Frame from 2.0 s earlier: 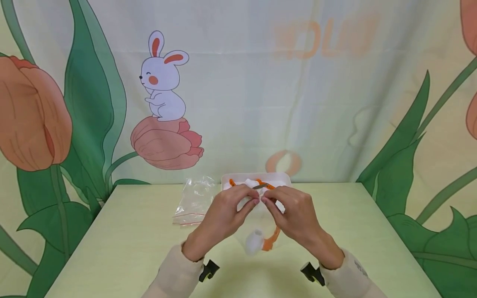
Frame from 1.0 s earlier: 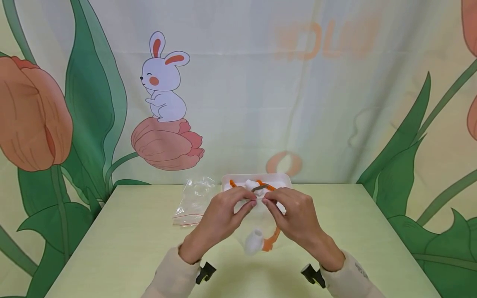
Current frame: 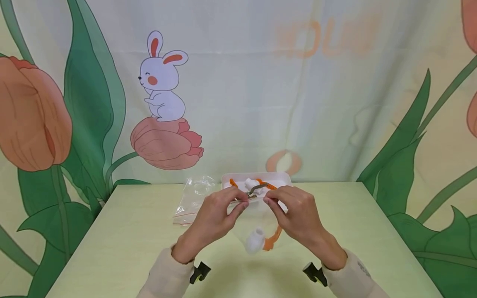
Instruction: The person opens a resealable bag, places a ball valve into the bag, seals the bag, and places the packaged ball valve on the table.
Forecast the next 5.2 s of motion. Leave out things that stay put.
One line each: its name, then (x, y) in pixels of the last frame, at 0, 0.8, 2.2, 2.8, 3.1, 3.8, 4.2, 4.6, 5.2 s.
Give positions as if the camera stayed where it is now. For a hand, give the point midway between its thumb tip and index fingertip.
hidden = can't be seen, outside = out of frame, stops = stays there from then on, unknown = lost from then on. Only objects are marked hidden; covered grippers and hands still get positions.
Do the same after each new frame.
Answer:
clear zip bag containing a white and orange valve: (259, 228) (259, 226) (259, 224) (258, 223) (258, 223) (260, 220) (258, 219) (252, 218) (230, 225)
left hand: (242, 198) (239, 198) (231, 199) (226, 200) (226, 201) (224, 201) (222, 197) (218, 192) (199, 196)
right hand: (257, 194) (259, 192) (261, 189) (261, 189) (262, 189) (266, 188) (270, 187) (269, 188) (252, 198)

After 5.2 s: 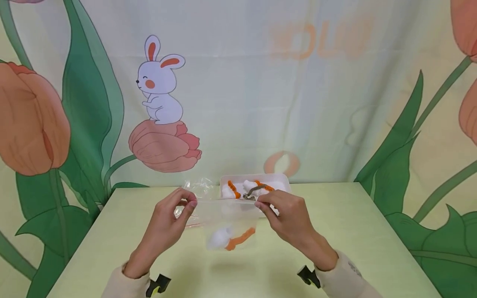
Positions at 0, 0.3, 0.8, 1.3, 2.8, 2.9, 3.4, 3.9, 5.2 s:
clear zip bag containing a white and orange valve: (227, 226) (215, 230) (197, 241) (183, 254) (181, 257) (182, 256) (185, 252) (186, 248) (189, 251)
left hand: (196, 197) (186, 201) (169, 211) (155, 222) (160, 223) (162, 221) (165, 214) (166, 208) (196, 192)
right hand: (250, 199) (239, 203) (222, 212) (210, 225) (205, 223) (207, 221) (209, 216) (209, 210) (234, 202)

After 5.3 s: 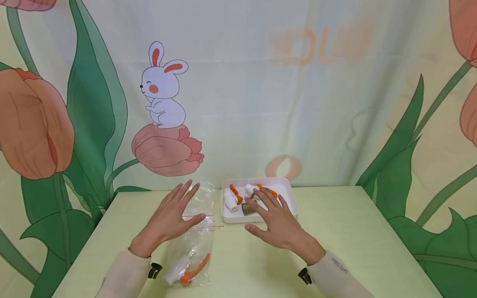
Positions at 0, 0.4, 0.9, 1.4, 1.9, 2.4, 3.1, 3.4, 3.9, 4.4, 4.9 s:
empty clear zip bag with red seal: (202, 204) (202, 204) (202, 204) (202, 204) (202, 204) (202, 200) (203, 200) (203, 199) (204, 200) (206, 198) (205, 192)
left hand: (201, 194) (205, 190) (206, 192) (208, 199) (209, 205) (209, 210) (207, 206) (209, 207) (210, 205) (208, 194) (204, 180)
right hand: (240, 204) (250, 202) (254, 204) (256, 206) stops

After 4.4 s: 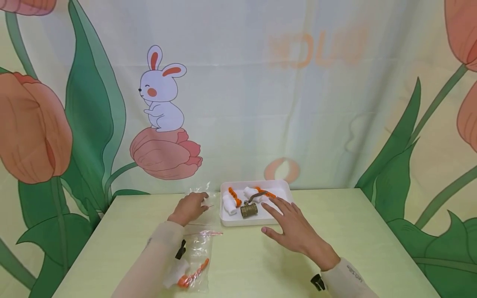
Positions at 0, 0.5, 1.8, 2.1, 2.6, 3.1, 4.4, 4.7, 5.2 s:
empty clear zip bag with red seal: (203, 201) (204, 194) (235, 185) (240, 185) (247, 187) (250, 193) (244, 191) (245, 192) (240, 194)
left hand: (207, 197) (203, 182) (231, 175) (235, 177) (240, 182) (244, 189) (225, 192) (221, 193) (225, 196)
right hand: (254, 209) (254, 206) (248, 188) (247, 190) (245, 196) (249, 197) (262, 194) (264, 194) (258, 197)

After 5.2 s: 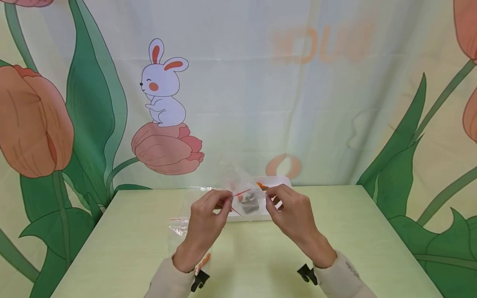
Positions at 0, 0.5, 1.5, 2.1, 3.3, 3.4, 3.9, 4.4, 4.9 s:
empty clear zip bag with red seal: (243, 190) (238, 195) (220, 201) (219, 201) (222, 206) stops
left hand: (227, 192) (223, 193) (210, 194) (211, 198) (215, 200) stops
right hand: (260, 193) (251, 193) (255, 181) (254, 181) unknown

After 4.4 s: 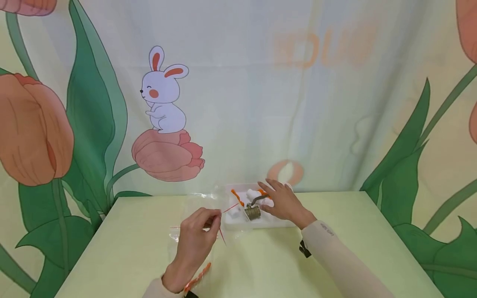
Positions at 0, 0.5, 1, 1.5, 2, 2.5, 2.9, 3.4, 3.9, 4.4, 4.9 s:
brass ball valve with brown handle: (253, 213) (253, 213) (253, 213) (252, 213) (252, 214) (251, 215) (251, 215) (249, 215) (251, 214) (256, 204) (258, 193)
right hand: (253, 190) (252, 188) (254, 186) (255, 191) (260, 199) (262, 205) (262, 204) (258, 199) (258, 196) (263, 185) (268, 172)

